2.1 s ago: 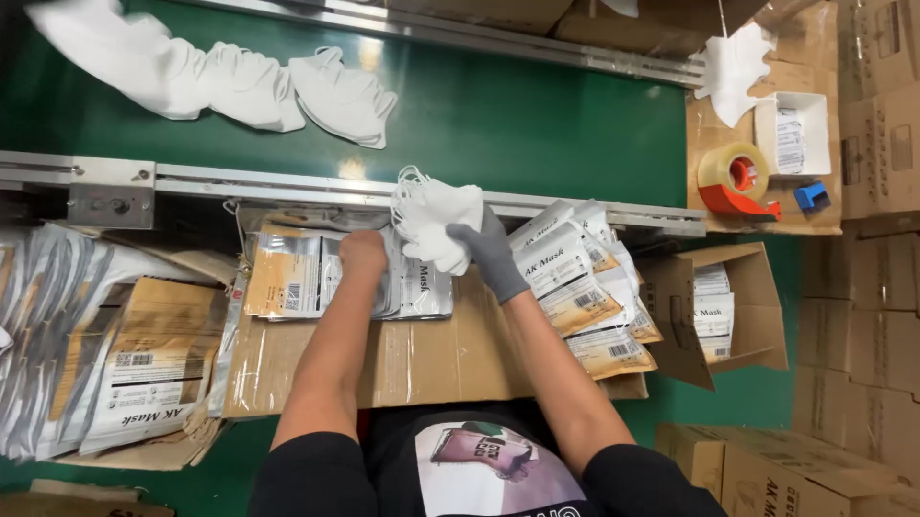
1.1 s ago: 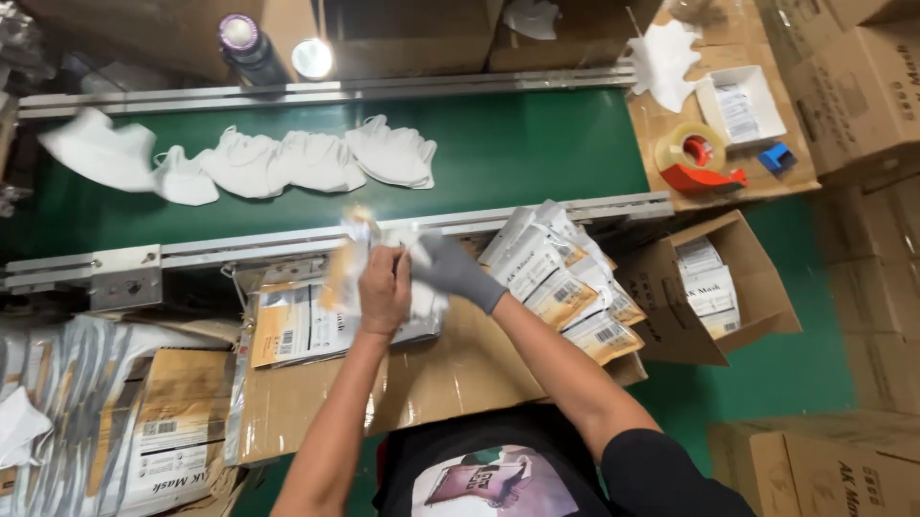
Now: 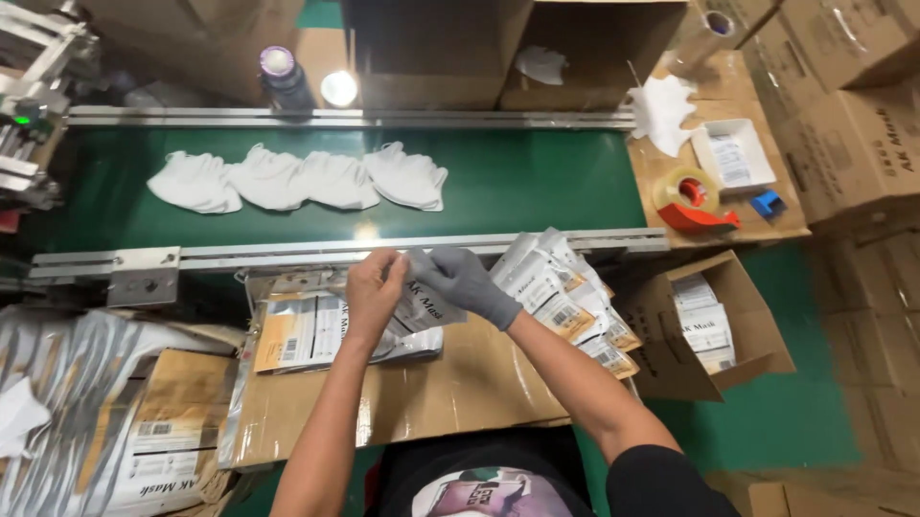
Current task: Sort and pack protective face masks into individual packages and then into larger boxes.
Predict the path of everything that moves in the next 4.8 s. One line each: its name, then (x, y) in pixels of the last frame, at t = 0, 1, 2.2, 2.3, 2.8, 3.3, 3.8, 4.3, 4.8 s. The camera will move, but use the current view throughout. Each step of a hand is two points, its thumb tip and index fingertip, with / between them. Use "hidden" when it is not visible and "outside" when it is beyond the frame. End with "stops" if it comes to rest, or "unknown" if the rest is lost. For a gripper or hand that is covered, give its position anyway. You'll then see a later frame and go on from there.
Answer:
stack of white masks: (405, 178) (492, 175) (380, 182) (398, 164) (345, 149) (372, 181) (385, 202) (500, 107) (406, 245)
AK Mask pouch: (417, 299) (509, 294) hidden hidden hidden hidden hidden hidden hidden
AK Mask pouch: (309, 332) (309, 332) (309, 332) (309, 332) (309, 332) (309, 332) (309, 332) (332, 323) (320, 328)
left hand: (408, 258)/(405, 262) (461, 287)/(453, 261) (362, 203)/(355, 201) (357, 177)/(326, 168) (354, 180)/(346, 176) (375, 205)/(357, 195) (387, 231)/(366, 188) (355, 323)/(353, 324) (357, 320)/(353, 316)
right hand: (419, 274)/(432, 271) (516, 197)/(535, 192) (383, 187)/(396, 174) (399, 172)/(407, 158) (383, 161)/(381, 144) (382, 214)/(383, 190) (401, 214)/(401, 174) (412, 207)/(418, 194) (420, 253)/(418, 244)

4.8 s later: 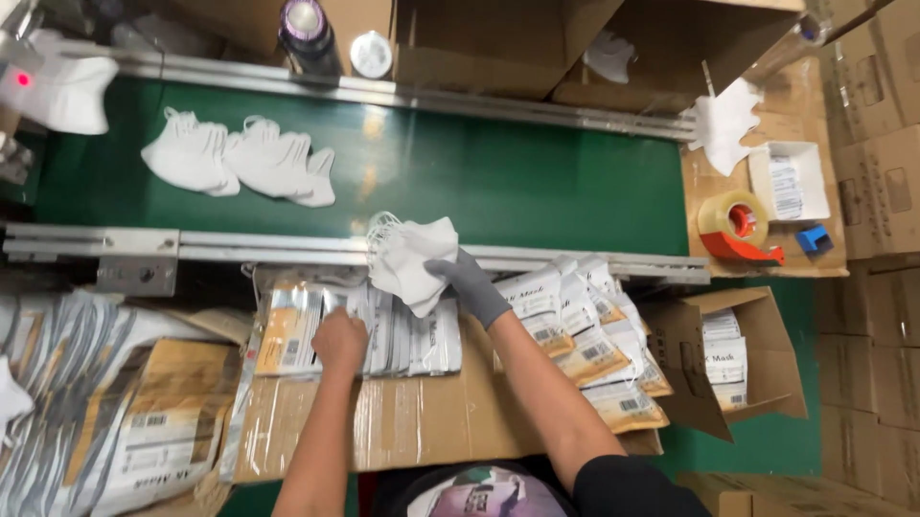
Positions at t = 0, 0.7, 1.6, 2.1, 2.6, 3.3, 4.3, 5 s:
stack of white masks: (414, 258) (411, 303) hidden hidden hidden hidden hidden hidden
stack of white masks: (280, 162) (280, 162) (280, 162) (280, 162) (280, 162) (280, 162) (459, 141) (451, 182)
AK Mask pouch: (313, 327) (357, 317) (408, 349) (440, 377) (528, 361) (538, 356) hidden hidden
left hand: (354, 323)/(349, 318) (402, 294)/(398, 295) (425, 326)/(421, 312) (449, 333)/(438, 332) (471, 355)/(455, 330) (453, 302)/(447, 279) (324, 145)/(290, 133) (407, 186)/(373, 167)
right hand: (428, 265)/(425, 250) (413, 296)/(431, 280) (411, 332)/(421, 322) (440, 336)/(451, 334) (528, 321)/(553, 323) (467, 251)/(470, 246) (469, 149)/(470, 138) (453, 195)/(455, 180)

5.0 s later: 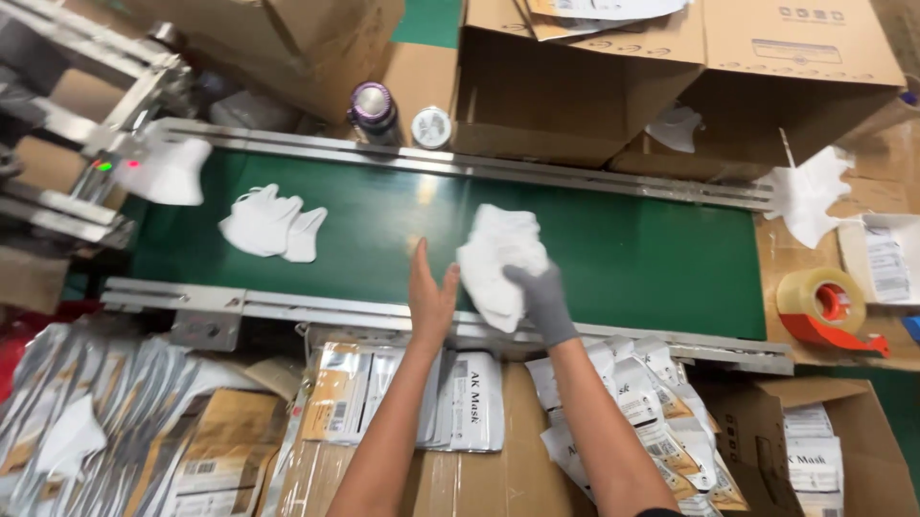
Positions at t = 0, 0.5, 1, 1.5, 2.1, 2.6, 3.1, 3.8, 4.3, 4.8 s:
stack of white masks: (500, 263) (515, 274) (520, 253) (432, 266) (432, 285) (598, 196) (465, 339) (451, 384) hidden hidden
AK Mask pouch: (362, 395) (362, 395) (362, 395) (362, 395) (362, 395) (372, 398) (350, 390) (394, 378) (412, 317) (414, 402)
left hand: (454, 266)/(421, 242) (463, 295)/(434, 261) (326, 226)/(309, 227) (431, 283)/(412, 249) (432, 313)/(412, 241) (398, 389)/(390, 398) (395, 390)/(392, 385) (444, 371)/(442, 372) (418, 395)/(453, 378) (383, 396)/(382, 389)
right hand: (501, 273)/(504, 255) (517, 280)/(527, 260) (501, 262)/(506, 243) (440, 269)/(442, 219) (448, 294)/(440, 241) (459, 298)/(471, 264) (477, 340)/(476, 315) (449, 384)/(472, 364) (441, 348)/(445, 333) (469, 422)/(476, 409)

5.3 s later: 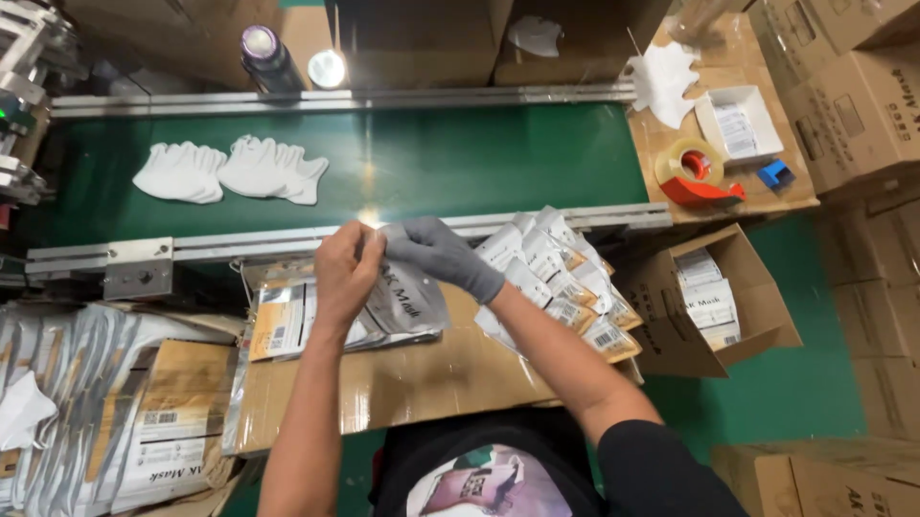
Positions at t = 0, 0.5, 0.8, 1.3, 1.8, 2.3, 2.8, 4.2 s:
AK Mask pouch: (398, 297) (505, 298) (521, 293) hidden hidden hidden hidden hidden
cardboard box of mask pouches: (704, 299) (704, 299) (704, 299) (704, 318) (671, 293) (669, 296) (658, 308) (695, 307)
orange tape dispenser: (693, 172) (693, 172) (693, 172) (693, 172) (693, 172) (693, 172) (693, 172) (739, 254)
left hand: (382, 234)/(372, 246) (489, 318)/(457, 272) (506, 312)/(468, 269) (675, 295)/(680, 265) (648, 310)/(633, 288) (663, 306)/(647, 284) (699, 297)/(704, 281) (729, 259)/(700, 253)
right hand: (384, 252)/(387, 258) (487, 243)/(515, 233) (660, 310)/(663, 307) (728, 377)/(739, 376) (657, 289)/(664, 268) (706, 292)/(700, 277) (648, 333)/(621, 330) (709, 306)/(717, 289)

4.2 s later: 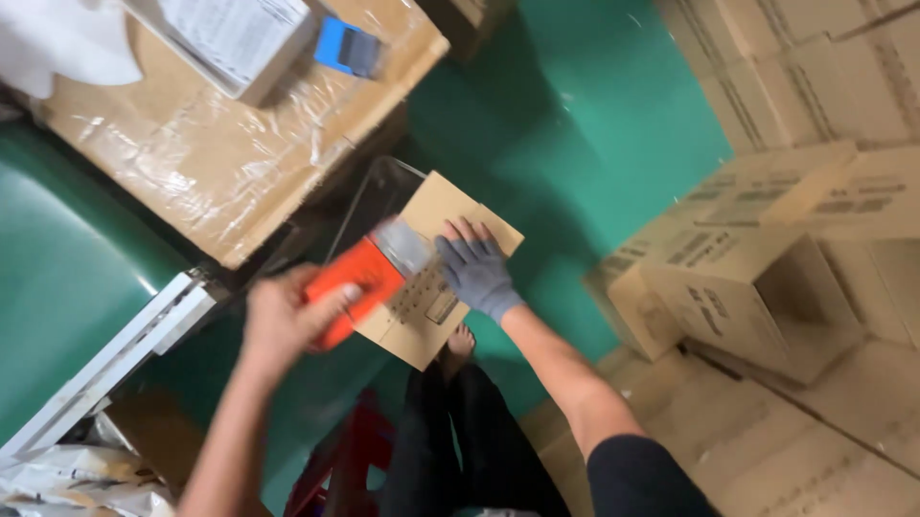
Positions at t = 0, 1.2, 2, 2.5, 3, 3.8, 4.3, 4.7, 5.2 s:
cardboard box of mask pouches: (434, 270) (449, 241) (449, 241) (429, 242) (403, 230) (408, 243) (408, 243) (406, 258) (414, 269)
orange tape dispenser: (352, 287) (489, 218) (464, 203) (356, 346) (351, 316) (356, 389) (156, 122) (70, 133) (70, 133)
small blue stamp: (346, 47) (346, 47) (346, 47) (346, 47) (346, 47) (343, 17) (430, 144) (407, 186) (287, 14)
left hand: (354, 290)/(335, 277) (482, 248)/(449, 272) (508, 199)/(484, 232) (407, 353)/(382, 361) (387, 324)/(380, 317) (366, 393)/(374, 416) (298, 188)/(246, 167) (371, 296)/(331, 305) (369, 300)/(351, 300)
right hand: (444, 265)/(441, 235) (485, 176)/(483, 178) (423, 171)/(411, 152) (402, 239)/(401, 241) (392, 237)/(379, 218) (359, 54)/(362, 3) (451, 145)/(446, 133) (422, 206)/(435, 176) (381, 70)/(393, 18)

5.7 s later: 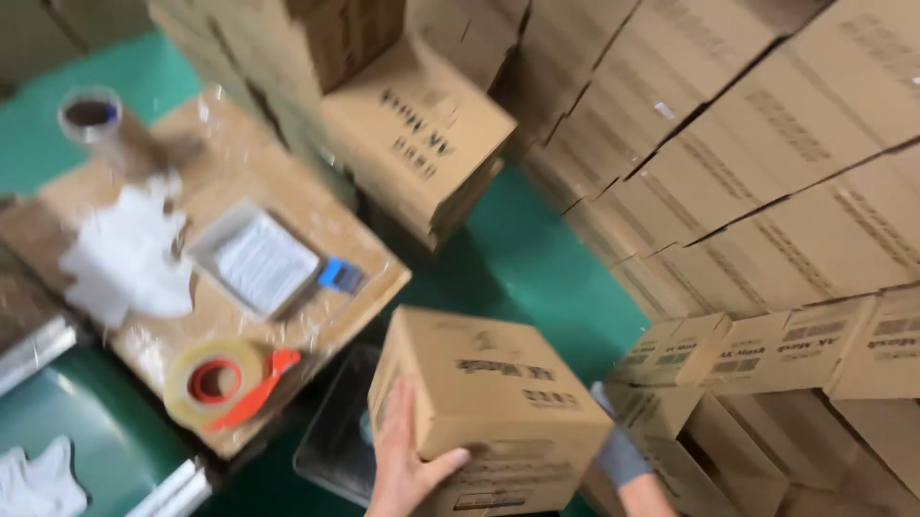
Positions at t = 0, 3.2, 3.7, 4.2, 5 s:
empty AK Mask cardboard box: hidden hidden (572, 166) (716, 193) (363, 327)
empty AK Mask cardboard box: hidden hidden (581, 303) (566, 346) hidden
left hand: (461, 447)/(402, 379) (392, 255)/(393, 245) (483, 205)/(483, 193) (611, 229)/(609, 201) (370, 429)/(343, 423)

